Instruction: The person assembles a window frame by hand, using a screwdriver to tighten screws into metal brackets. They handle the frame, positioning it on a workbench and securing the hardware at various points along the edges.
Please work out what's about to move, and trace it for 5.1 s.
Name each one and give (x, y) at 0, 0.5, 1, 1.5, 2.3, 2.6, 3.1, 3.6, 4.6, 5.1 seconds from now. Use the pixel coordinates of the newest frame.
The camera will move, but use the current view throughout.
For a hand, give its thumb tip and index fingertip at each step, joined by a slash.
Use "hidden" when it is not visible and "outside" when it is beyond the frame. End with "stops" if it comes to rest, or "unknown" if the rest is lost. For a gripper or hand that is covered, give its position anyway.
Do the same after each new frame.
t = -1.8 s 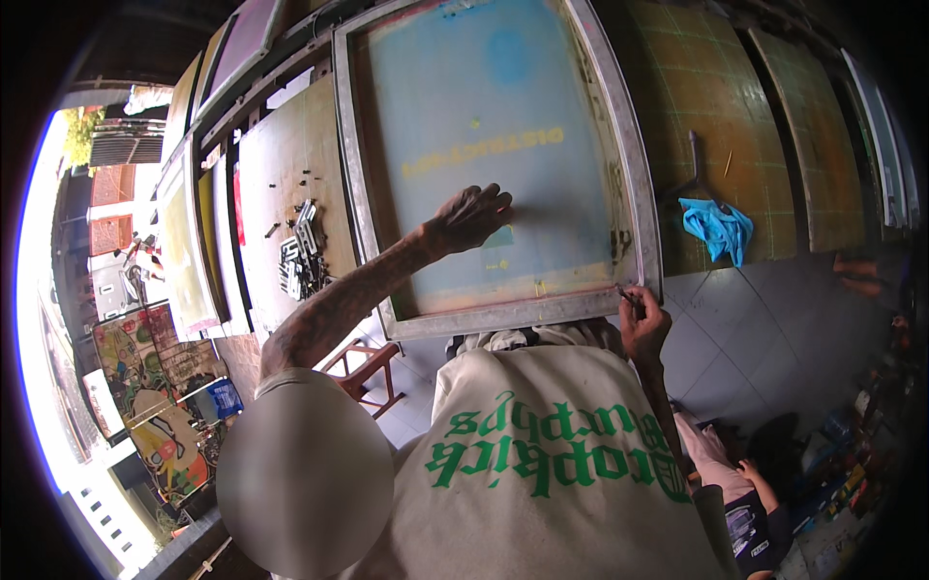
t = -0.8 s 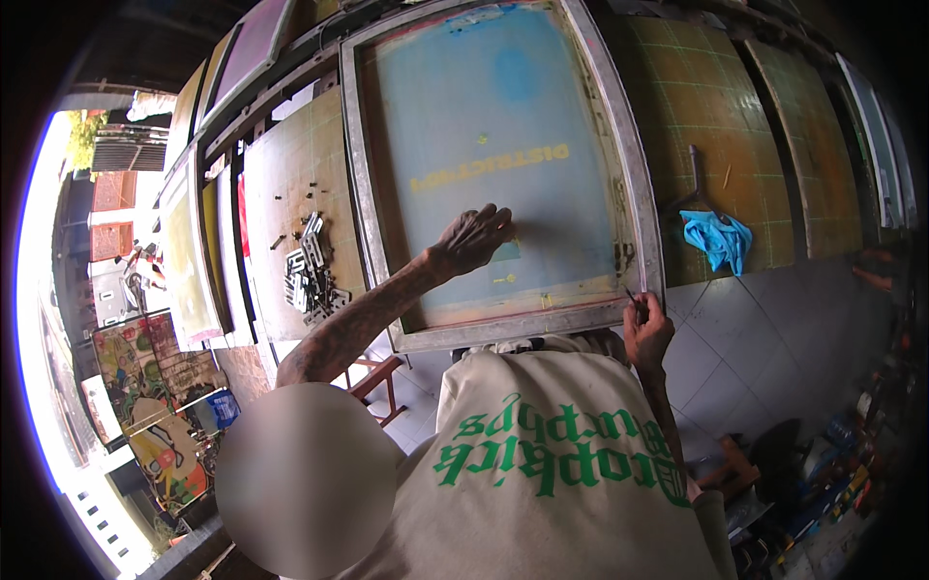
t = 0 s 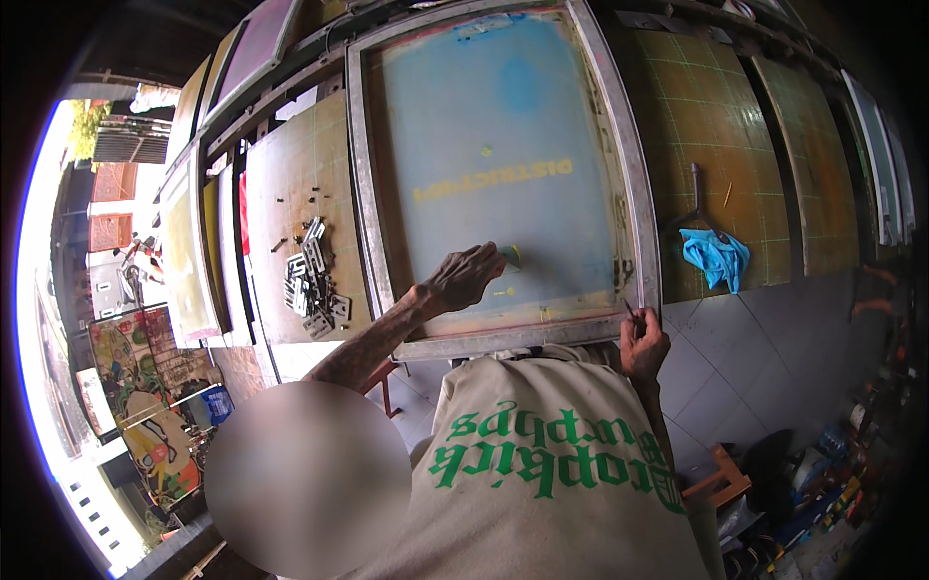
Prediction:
small piece of clear tape: (509, 255) (508, 260) (513, 262) (487, 264) (344, 339) (393, 404) (433, 317) hidden hidden hidden
small metal spanner: (630, 310) (629, 314) (630, 313) (630, 311) (634, 309) (639, 306) (662, 290) (679, 305) (668, 316) hidden
left hand: (494, 271)/(493, 270) (504, 279)/(507, 253) (510, 267)/(515, 265) (472, 279)/(479, 280) (336, 353)/(333, 345) (387, 411)/(384, 406) (429, 325)/(432, 326) (437, 311)/(436, 315) (439, 329)/(450, 325) (420, 340)/(421, 325)
right hand: (627, 320)/(636, 315) (627, 322)/(634, 314) (628, 321)/(634, 315) (630, 320)/(637, 315) (632, 316)/(640, 312) (638, 313)/(646, 304) (658, 299)/(667, 292) (673, 318)/(682, 310) (663, 319)/(670, 316) (594, 359)/(584, 354)

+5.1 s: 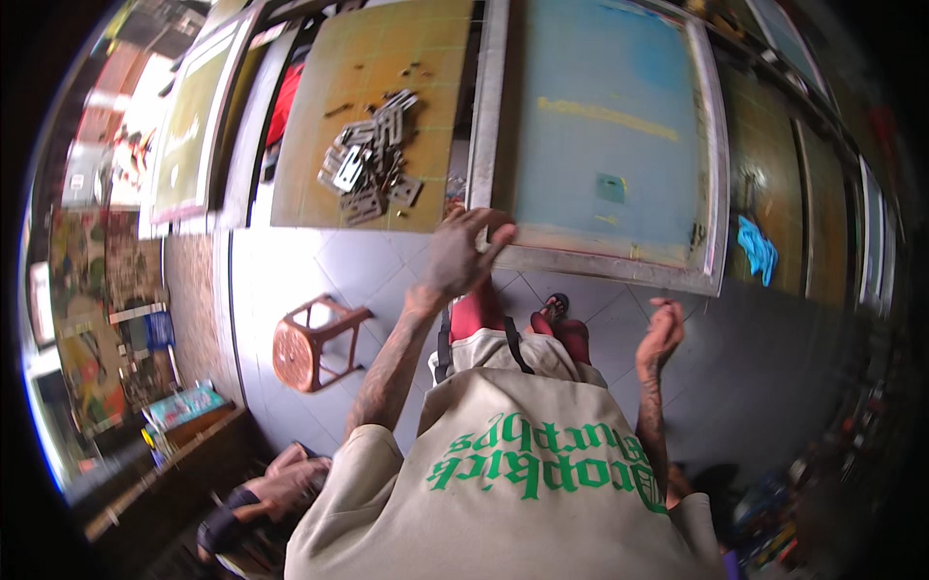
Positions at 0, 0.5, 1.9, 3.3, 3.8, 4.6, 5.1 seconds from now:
small metal spanner: hidden hidden (501, 289) (474, 295) (505, 284) (727, 319) (711, 300)
left hand: (513, 244)/(510, 231) (531, 286)/(564, 258) (604, 303)/(634, 305) (605, 294)/(625, 302) (601, 286)/(626, 295) (688, 314)/(722, 291) (683, 301)/(720, 285)
right hand: (668, 308)/(654, 305) (518, 340)/(507, 343) (511, 286)/(505, 298) (461, 289)/(461, 287) (517, 296)/(526, 295) (735, 324)/(725, 334) (720, 302)/(711, 312)

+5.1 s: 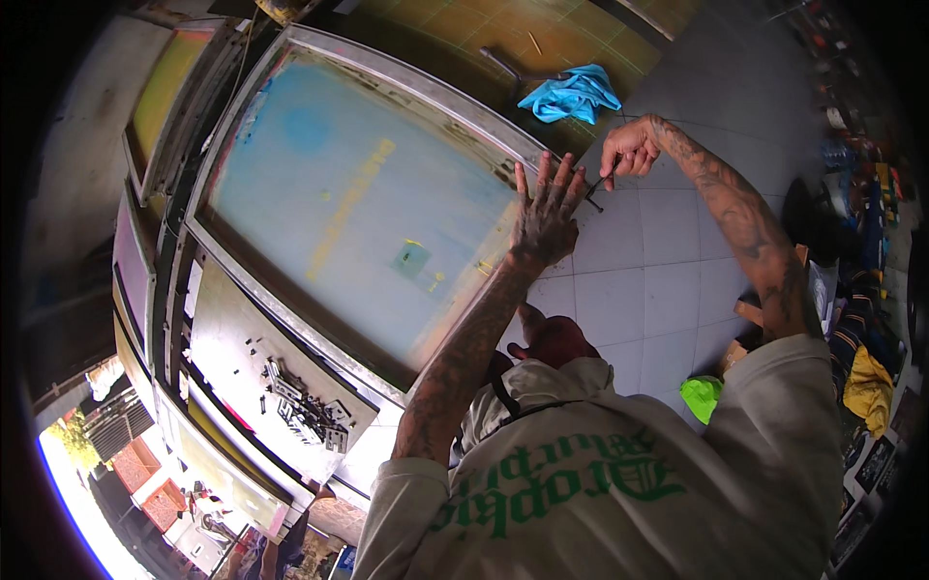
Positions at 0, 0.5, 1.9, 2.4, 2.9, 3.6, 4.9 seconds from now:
small metal spanner: (597, 184) (593, 196) hidden (621, 203) (619, 202) (599, 221) (595, 216)
left hand: (573, 223)/(583, 171) (570, 212)/(583, 169) (560, 228)/(576, 177) (559, 224)/(579, 173) (559, 222)/(581, 172) (557, 224)/(579, 172) (599, 252)/(601, 232)
right hand: (604, 177)/(610, 191) (592, 191)/(590, 203) (593, 190)/(598, 185) (604, 203)/(596, 230) (597, 207)/(589, 222) (604, 223)/(610, 246) (604, 218)/(597, 229)

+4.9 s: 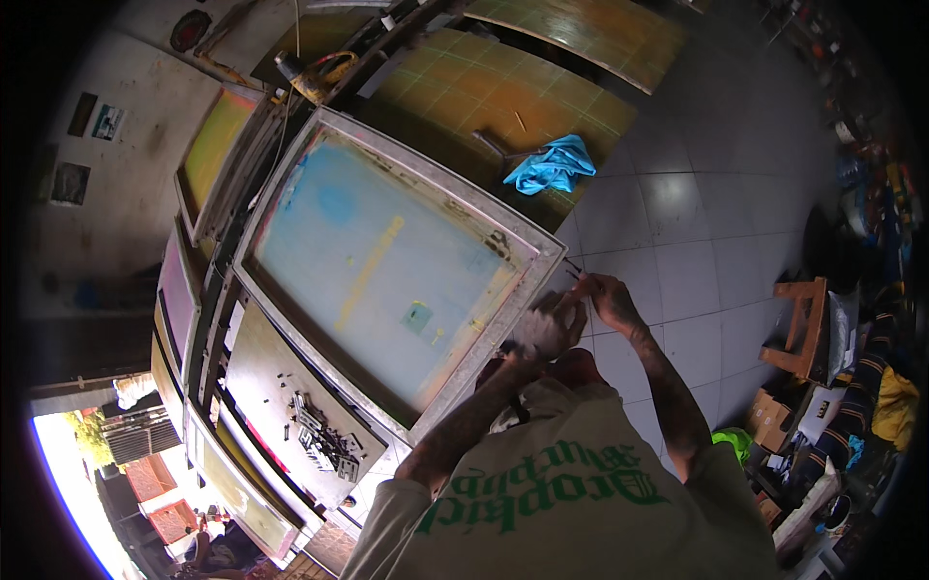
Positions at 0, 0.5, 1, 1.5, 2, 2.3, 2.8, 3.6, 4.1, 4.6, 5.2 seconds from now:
small metal spanner: (575, 275) (575, 189) (562, 172) (549, 156) (537, 142) stops
Y-shaped socket wrench: (507, 157) (507, 157) (477, 153) (527, 112) (616, 266) (613, 295) (604, 293) (619, 289) (615, 290) (618, 305) (612, 299)
left hand: (579, 308)/(579, 290) (567, 275)/(579, 271) (559, 271)/(565, 267) (562, 274)/(570, 265) (559, 271)/(572, 272) (563, 272)/(584, 274) (569, 279)/(583, 273) (629, 313)/(626, 296) (591, 284)/(603, 284) (592, 281)/(605, 279) (586, 274)/(596, 272)
right hand: (584, 277)/(581, 287) (579, 194)/(586, 206) (473, 171)/(484, 159) (523, 100)/(527, 109) (622, 257)/(619, 257) (619, 291)/(608, 286) (611, 287)/(593, 285) (631, 281)/(620, 281) (618, 296)/(602, 280) (620, 307)/(609, 297) (604, 287)/(596, 293)

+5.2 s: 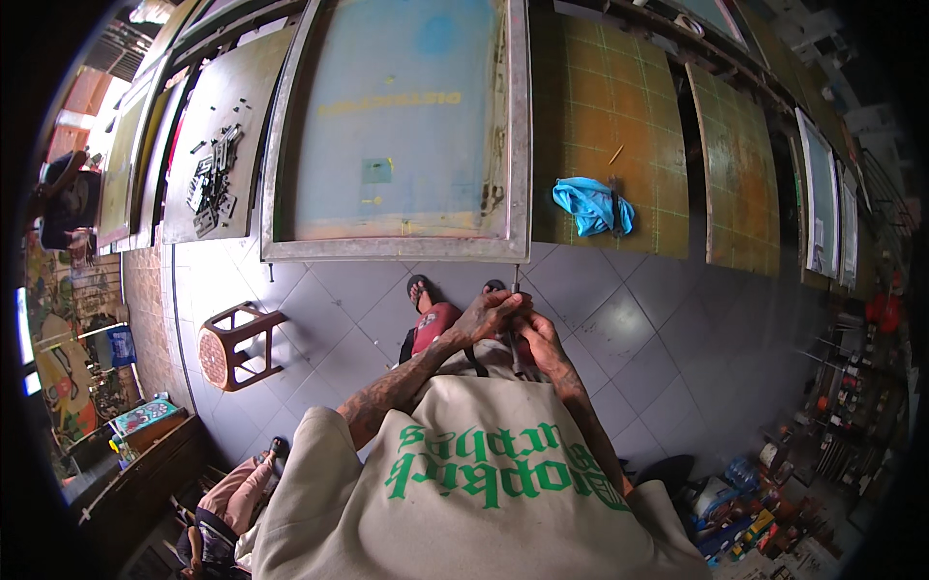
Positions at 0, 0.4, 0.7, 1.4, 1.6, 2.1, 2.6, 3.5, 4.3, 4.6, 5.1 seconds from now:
left hand: (520, 297)/(527, 303) (524, 288)/(518, 301) (527, 289)/(515, 289) (523, 286)/(520, 293) (523, 286)/(523, 297) (522, 287)/(509, 296) (522, 285)/(523, 290) (521, 284)/(514, 288) (522, 281)/(513, 265) (520, 280)/(497, 262) (522, 284)/(510, 264)

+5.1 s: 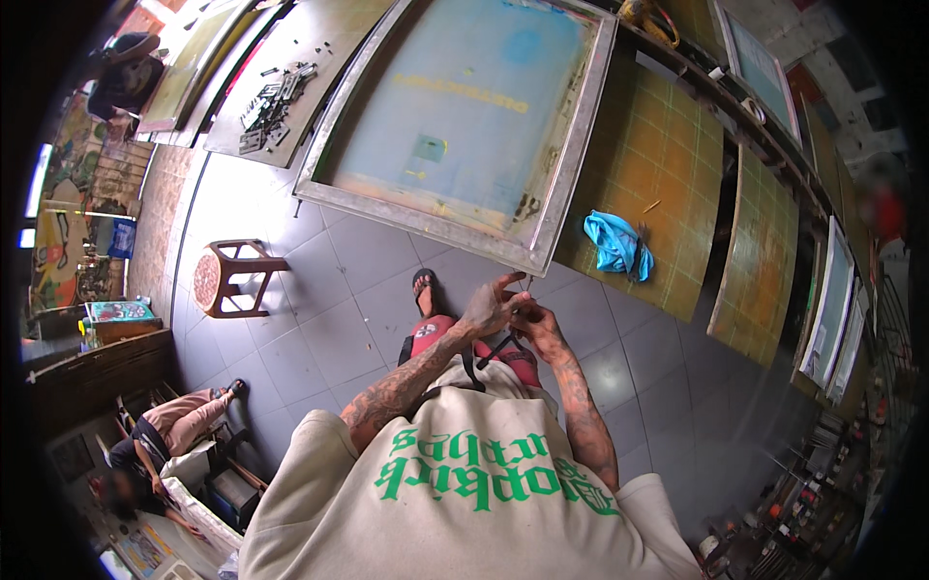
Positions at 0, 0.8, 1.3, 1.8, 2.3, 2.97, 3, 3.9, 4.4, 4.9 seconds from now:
left hand: (530, 297)/(524, 277) (529, 294)/(525, 276) (528, 293)/(521, 274) (529, 295)/(517, 271) (530, 298)/(517, 277) (529, 296)/(518, 275) (530, 296)/(520, 277) (515, 332)/(494, 341) (518, 332)/(509, 345) (501, 342)/(496, 339)

